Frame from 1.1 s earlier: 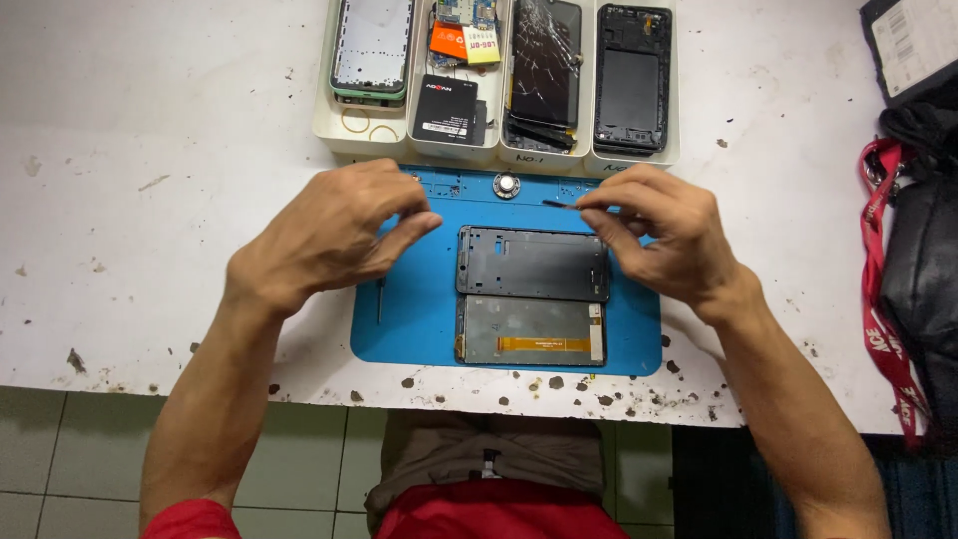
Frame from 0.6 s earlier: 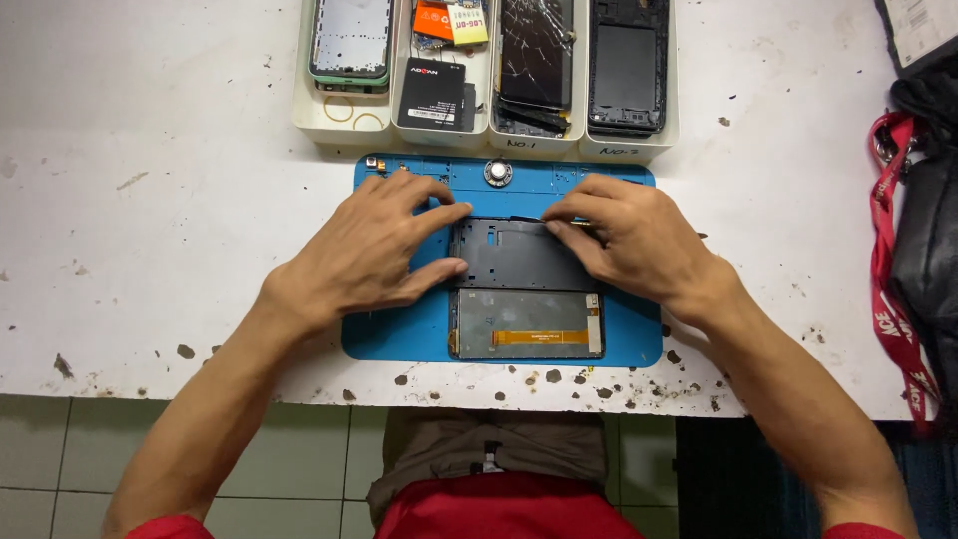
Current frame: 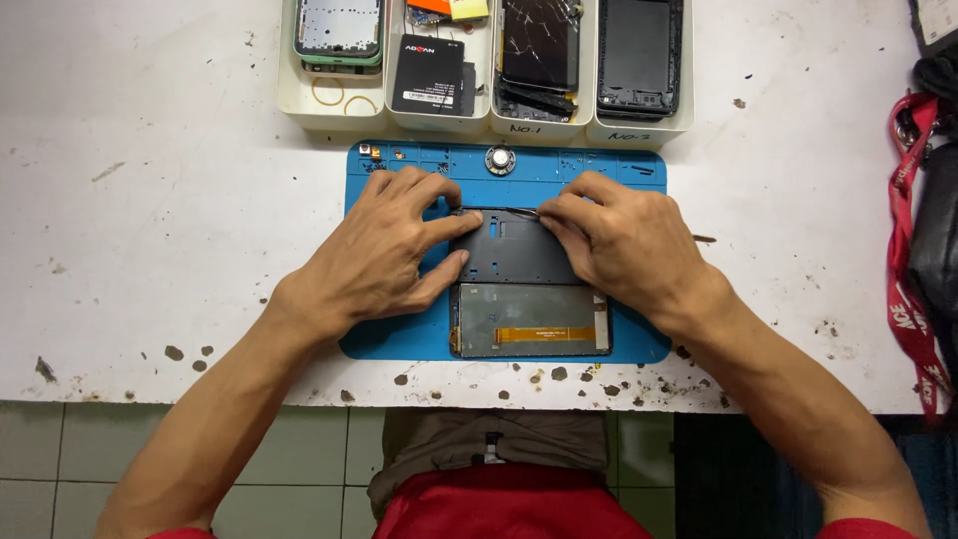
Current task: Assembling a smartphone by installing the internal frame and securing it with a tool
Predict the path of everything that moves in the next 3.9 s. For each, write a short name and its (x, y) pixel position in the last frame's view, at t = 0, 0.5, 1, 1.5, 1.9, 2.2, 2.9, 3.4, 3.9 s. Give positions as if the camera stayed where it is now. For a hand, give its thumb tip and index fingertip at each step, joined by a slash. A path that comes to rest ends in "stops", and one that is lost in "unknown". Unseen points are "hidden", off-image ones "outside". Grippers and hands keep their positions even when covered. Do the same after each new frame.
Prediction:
thin metal pry tool: (531, 214) (528, 216) (538, 216) (535, 214) (525, 214) (517, 213) (587, 186) (604, 179) (618, 202)
left hand: (463, 254)/(473, 229) (460, 254)/(476, 230) (461, 255)/(478, 229) (461, 255)/(476, 227) (462, 256)/(476, 229) (461, 255)/(476, 227) (447, 219)/(491, 215) (426, 211)/(479, 213) (430, 227)/(481, 235)
right hand: (551, 213)/(548, 213) (547, 215)/(546, 217) (553, 214)/(552, 214) (551, 207)/(549, 210) (540, 212)/(538, 214) (536, 210)/(532, 213) (577, 195)/(581, 188) (593, 187)/(589, 179) (617, 202)/(613, 194)

